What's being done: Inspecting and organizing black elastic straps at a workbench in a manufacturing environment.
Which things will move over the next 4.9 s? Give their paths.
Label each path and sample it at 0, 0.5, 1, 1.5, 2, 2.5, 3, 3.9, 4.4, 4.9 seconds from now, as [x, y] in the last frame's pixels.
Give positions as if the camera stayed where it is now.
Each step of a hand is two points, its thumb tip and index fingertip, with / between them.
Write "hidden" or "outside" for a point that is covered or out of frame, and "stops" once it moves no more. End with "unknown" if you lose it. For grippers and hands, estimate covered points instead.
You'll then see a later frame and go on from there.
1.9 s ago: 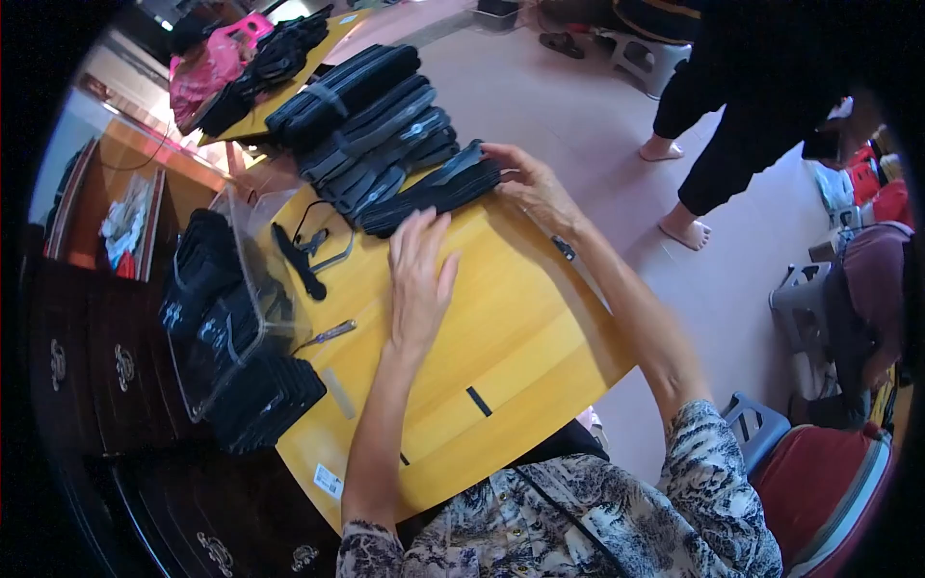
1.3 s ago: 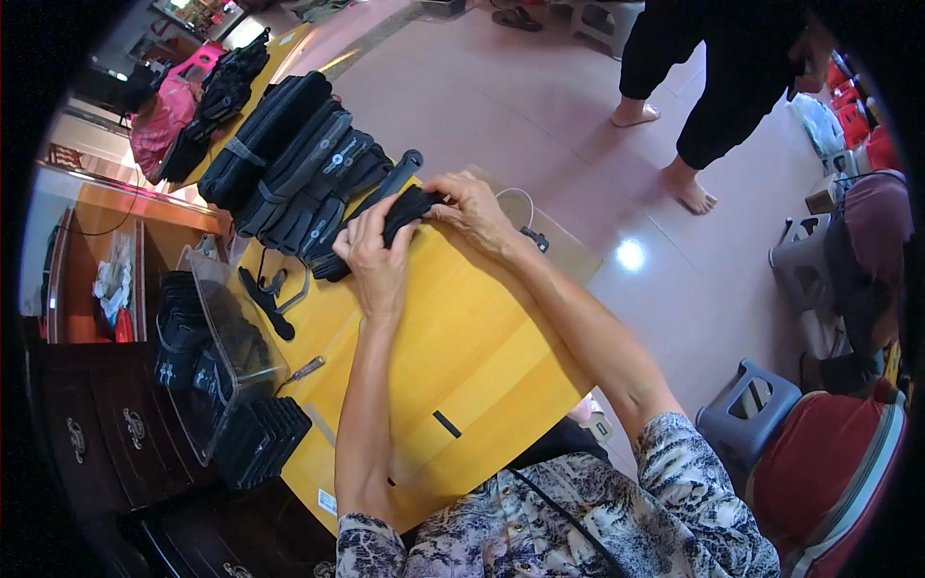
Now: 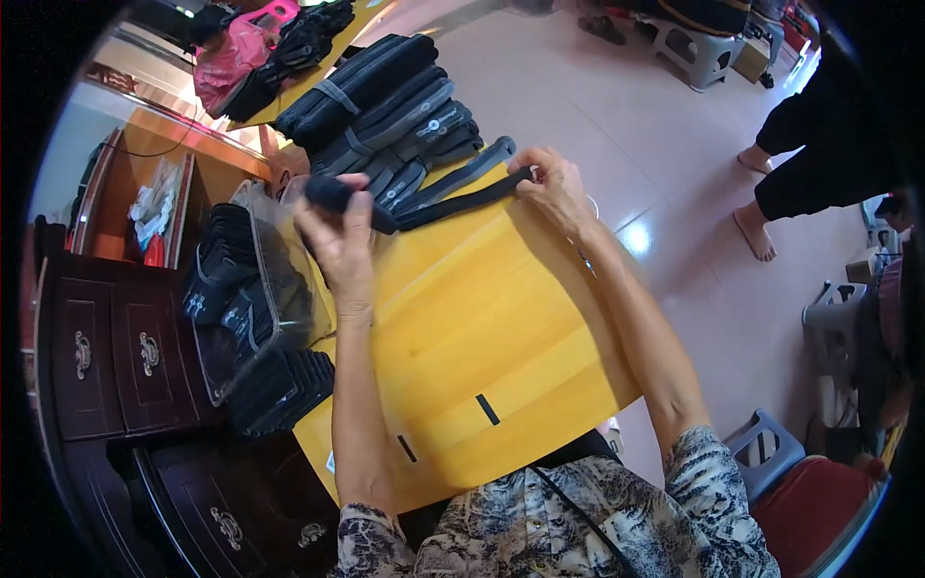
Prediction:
thick bundle of black straps: [348, 202] [444, 184] [450, 181] [442, 187] stops
thin stack of black straps: [460, 202] [524, 251] [531, 322] [483, 382] [418, 455] [417, 475] [427, 481] [448, 467] [460, 438] [439, 432]
left hand: [357, 192]/[325, 179] [486, 182]/[473, 142] [455, 202]/[449, 178] [478, 353]/[493, 324] [437, 459]/[415, 439] [402, 495]/[421, 467] [436, 493]/[454, 474] [431, 453]/[471, 460] [432, 473]/[457, 467] [423, 447]/[442, 450]
right hand: [525, 179]/[519, 166] [597, 233]/[592, 226] [617, 285]/[602, 270] [561, 338]/[540, 327] [438, 427]/[472, 415] [441, 440]/[453, 483] [404, 498]/[392, 460] [442, 434]/[432, 424] [476, 391]/[471, 375] [471, 496]/[461, 490]

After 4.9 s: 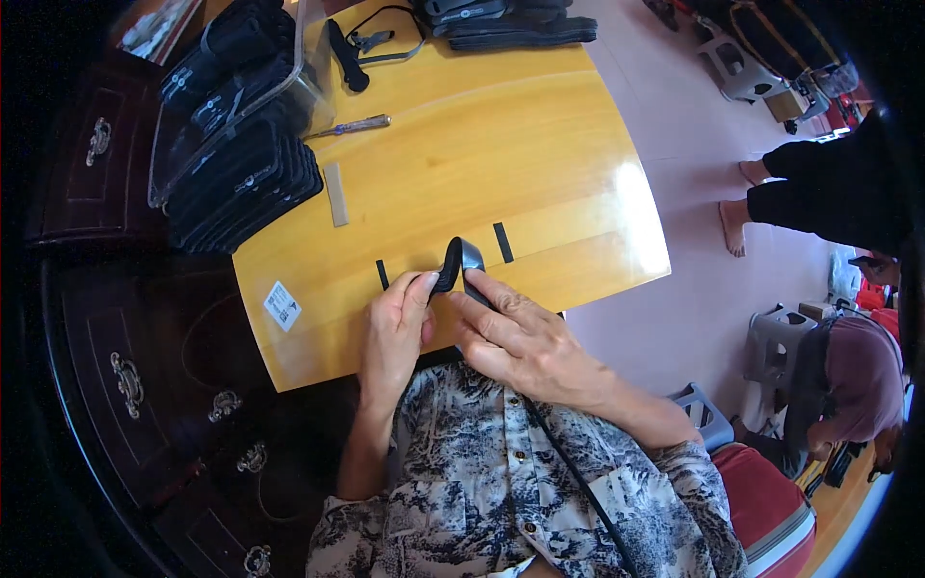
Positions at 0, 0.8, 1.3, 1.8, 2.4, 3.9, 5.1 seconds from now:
thin stack of black straps: [457, 253] [526, 234] [483, 203] [501, 204] [482, 194] [592, 246] [591, 247]
left hand: [425, 273]/[440, 288] [499, 264]/[512, 249] [493, 236]/[511, 223] [520, 260]/[528, 239] [529, 260]/[528, 236] [579, 289]/[570, 257] [512, 277]/[526, 260]
right hand: [483, 342]/[476, 329] [552, 292]/[568, 262] [536, 322]/[555, 266] [545, 314]/[549, 290] [557, 297]/[549, 276] [589, 266]/[589, 247] [558, 266]/[583, 247]

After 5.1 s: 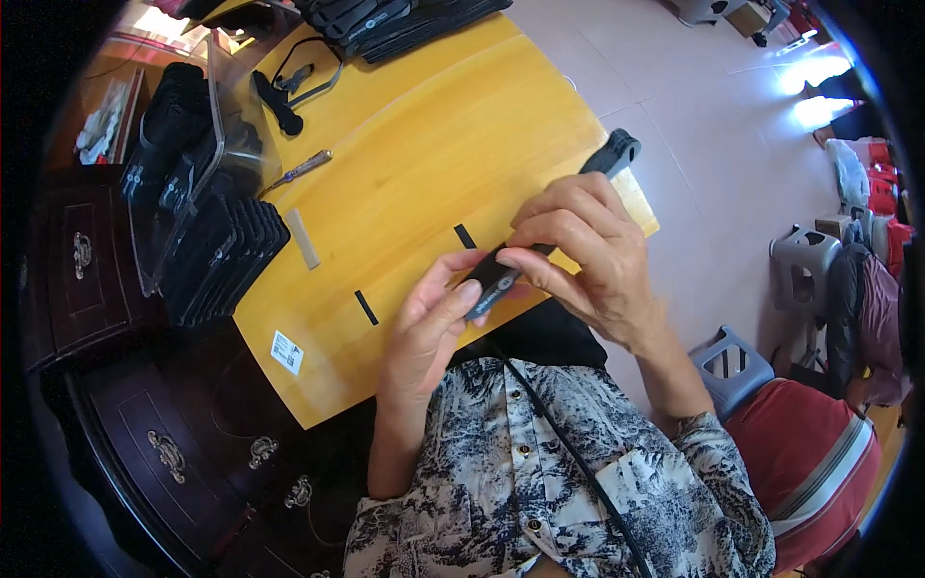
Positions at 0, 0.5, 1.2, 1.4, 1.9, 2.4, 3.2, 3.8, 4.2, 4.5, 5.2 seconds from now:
thin stack of black straps: [546, 231] [457, 221] [426, 229] [421, 235] [433, 236] [447, 230] [428, 237] [446, 235] [480, 265] [510, 275] [456, 252]
left hand: [472, 284]/[489, 260] [494, 299]/[498, 263] [505, 301]/[484, 266] [507, 306]/[485, 268] [511, 305]/[491, 278] [512, 301]/[496, 278] [504, 291]/[492, 270] [517, 303]/[504, 285] [523, 363]/[521, 322] [521, 385]/[523, 340] [482, 320]/[497, 299]
right hand: [508, 266]/[528, 238] [540, 298]/[549, 282] [537, 300]/[534, 288] [537, 302]/[533, 291] [530, 304]/[530, 289] [526, 301]/[534, 296] [517, 298]/[526, 289] [528, 312]/[532, 299] [549, 369]/[565, 361] [556, 396]/[572, 387] [499, 279]/[492, 274]

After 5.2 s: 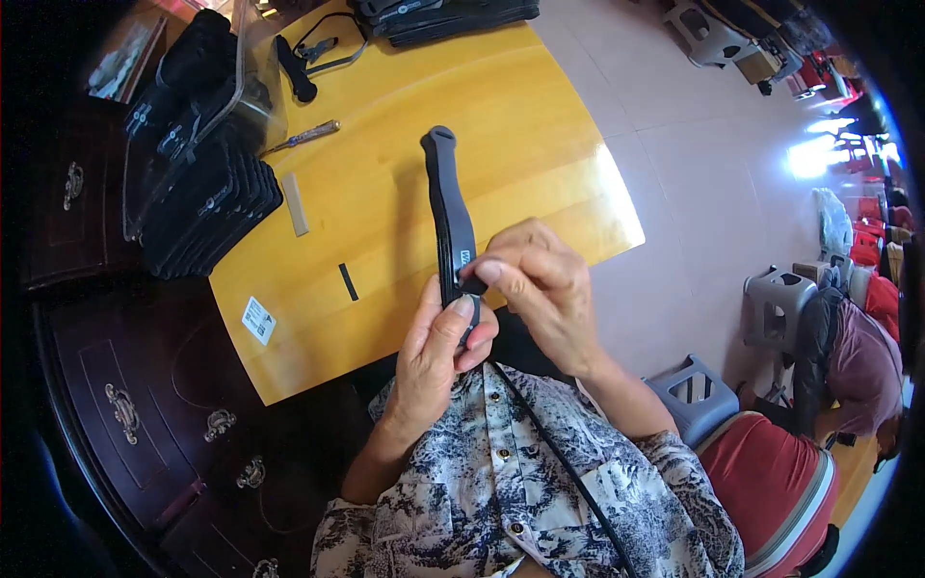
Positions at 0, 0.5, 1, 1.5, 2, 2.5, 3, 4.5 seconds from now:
thin stack of black straps: [454, 231] [443, 294] [419, 266] [401, 264] [396, 264] [398, 260] [406, 253] [332, 306]
black strap with white logo: [474, 285] [597, 35] [537, 54] [485, 72] [455, 87] stops
left hand: [472, 300]/[486, 284] [434, 385]/[452, 370] [400, 329]/[440, 326] [393, 320]/[420, 319] [402, 313]/[423, 302] [415, 304]/[426, 294] [406, 297]/[426, 289] [338, 361]/[329, 324]
right hand: [494, 260]/[486, 256] [655, 23]/[649, 28] [511, 65]/[507, 55] [420, 92]/[430, 80] [448, 237]/[450, 226] [454, 336]/[453, 313] [454, 336]/[444, 312] [384, 357]/[392, 349]

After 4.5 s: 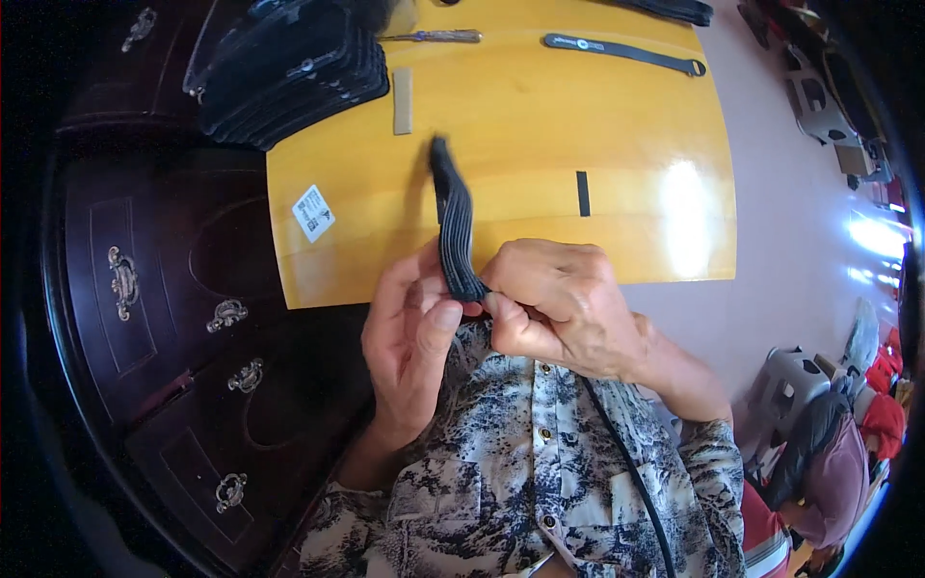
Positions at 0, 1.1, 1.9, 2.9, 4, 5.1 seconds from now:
thin stack of black straps: [455, 224] [486, 267] [452, 230] [501, 285] [633, 295] [532, 284]
black strap with white logo: hidden hidden [466, 245] [556, 293] [740, 192] [674, 107]
left hand: [442, 293]/[437, 243] [471, 286]/[464, 229] [397, 192]/[443, 192] [466, 255]/[472, 244] [564, 355]/[552, 321] [461, 278]/[470, 259]
right hand: [500, 306]/[515, 300] [494, 301]/[517, 307] [501, 266]/[516, 285] [677, 185]/[633, 191] [785, 170]/[759, 154] [615, 108]/[614, 74]

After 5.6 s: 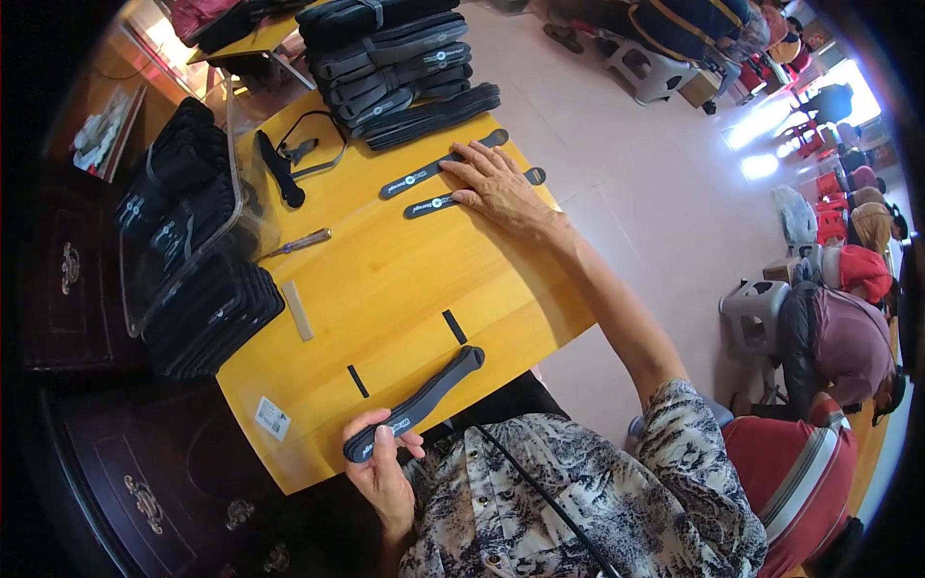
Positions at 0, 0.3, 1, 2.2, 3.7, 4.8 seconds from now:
thin stack of black straps: [419, 405] [418, 393] [503, 326] [462, 375] [468, 333] [424, 391]
black strap with white logo: [442, 165] [442, 162] [413, 187] stops
black strap with white logo: [474, 195] [473, 189] [442, 208] stops
left hand: [378, 428]/[381, 412] [371, 414]/[371, 404] [386, 438]/[340, 409] [404, 408]/[395, 420] [400, 395]/[391, 398] [427, 379]/[412, 362]
right hand: [454, 194]/[448, 164] [454, 190]/[447, 159] [493, 368]/[479, 356] [431, 416]/[430, 396] [429, 382]/[426, 376] [438, 373]/[432, 355]

